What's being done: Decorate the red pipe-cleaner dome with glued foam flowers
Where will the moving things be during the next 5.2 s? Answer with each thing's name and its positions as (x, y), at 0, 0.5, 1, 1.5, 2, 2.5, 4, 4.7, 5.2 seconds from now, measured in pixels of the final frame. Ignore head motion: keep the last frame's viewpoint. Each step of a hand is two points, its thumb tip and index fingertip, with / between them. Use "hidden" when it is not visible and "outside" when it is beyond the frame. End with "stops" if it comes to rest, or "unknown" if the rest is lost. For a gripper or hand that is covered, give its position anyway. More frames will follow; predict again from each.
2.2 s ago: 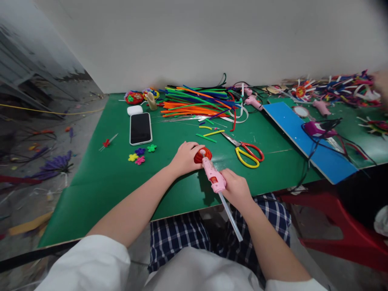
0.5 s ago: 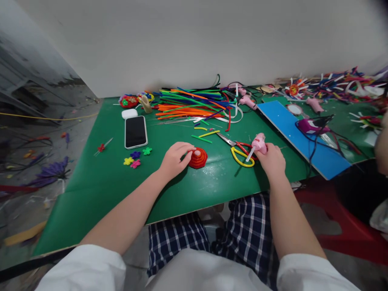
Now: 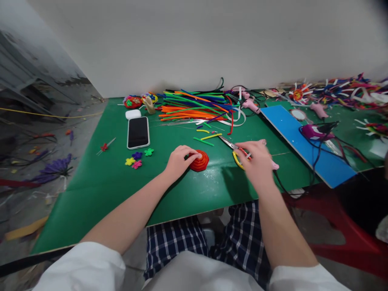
right hand: (237, 151)/(236, 147) (200, 156)/(199, 156) stops

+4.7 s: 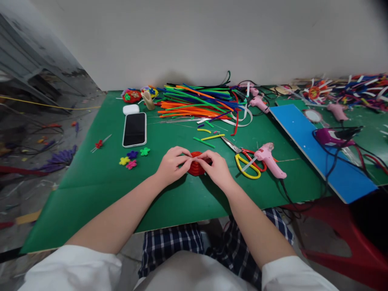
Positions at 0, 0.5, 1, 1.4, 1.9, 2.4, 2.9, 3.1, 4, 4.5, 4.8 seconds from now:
left hand: (190, 160)/(195, 162) (193, 163)/(196, 163) (195, 164)/(197, 163) (193, 165)/(197, 163) (192, 166)/(198, 163) (194, 166)/(198, 164) (194, 163)/(198, 165) (195, 162)/(199, 164) (200, 162)/(199, 154) stops
right hand: (198, 160)/(197, 161) (198, 160)/(196, 161) (199, 160)/(197, 161) (198, 161)/(196, 161) (199, 161)/(197, 161) (199, 161)/(197, 161) (198, 159)/(197, 161) (199, 160)/(197, 161) (207, 155)/(204, 157) stops

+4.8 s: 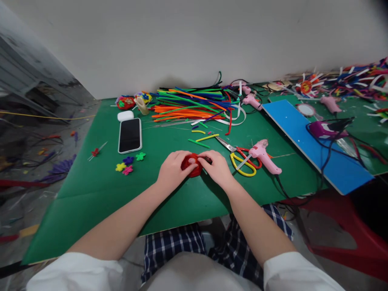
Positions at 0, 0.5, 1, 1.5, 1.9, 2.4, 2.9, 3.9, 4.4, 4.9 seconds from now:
red pipe-cleaner dome: (192, 166) (194, 164) (192, 155) (187, 162) (186, 162) (182, 160) (182, 160) (175, 155) (178, 156) (179, 157)
pink hot glue gun: (263, 154) (263, 154) (263, 154) (263, 154) (263, 154) (263, 154) (263, 154) (236, 175) (215, 191) (212, 187)
left hand: (196, 165)/(192, 155) (196, 172)/(194, 152) (186, 155)/(182, 143) (186, 158)/(182, 143) (189, 162)/(183, 145) (189, 166)/(181, 148) (189, 166)/(182, 150) (183, 158)/(170, 141) (183, 161)/(172, 142) (184, 162)/(173, 144)
right hand: (200, 158)/(197, 158) (203, 157)/(202, 149) (193, 161)/(200, 147) (199, 159)/(194, 155) (194, 163)/(191, 162) stops

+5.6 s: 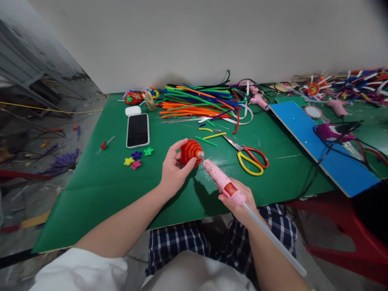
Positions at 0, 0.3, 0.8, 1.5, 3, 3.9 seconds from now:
red pipe-cleaner dome: (191, 154) (191, 154) (191, 153) (191, 154) (198, 158) (198, 158)
pink hot glue gun: (224, 183) (224, 183) (224, 182) (225, 183) (271, 154) (271, 154)
right hand: (218, 195)/(221, 193) (218, 194)/(221, 193) (218, 194)/(221, 193) (219, 195)/(222, 194) (207, 162)/(205, 163) (206, 162)/(205, 163)

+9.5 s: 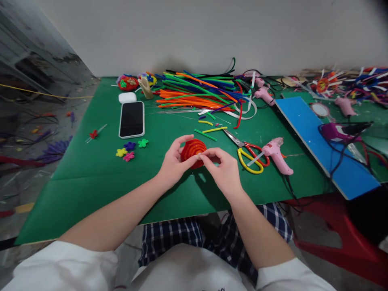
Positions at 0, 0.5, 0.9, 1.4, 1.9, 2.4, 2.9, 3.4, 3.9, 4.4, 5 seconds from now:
red pipe-cleaner dome: (194, 154) (194, 153) (193, 153) (195, 154) (193, 153) (193, 152) (193, 152) (195, 153) (199, 156) (200, 158) (201, 159)
left hand: (200, 157)/(193, 137) (198, 157)/(192, 136) (199, 157)/(193, 137) (194, 156)/(193, 137) (199, 158)/(193, 138) (200, 161)/(196, 140) (200, 157)/(194, 137) (199, 157)/(194, 138) (199, 157)/(197, 137) (203, 163)/(199, 138) (204, 163)/(201, 142)
right hand: (203, 156)/(201, 157) (203, 156)/(201, 156) (202, 157)/(201, 157) (204, 156)/(202, 156) (204, 156)/(201, 156) (203, 158)/(201, 157) (205, 155)/(202, 153) (203, 156)/(202, 156) (210, 151)/(212, 142) (204, 160)/(207, 142) (203, 161)/(206, 143)

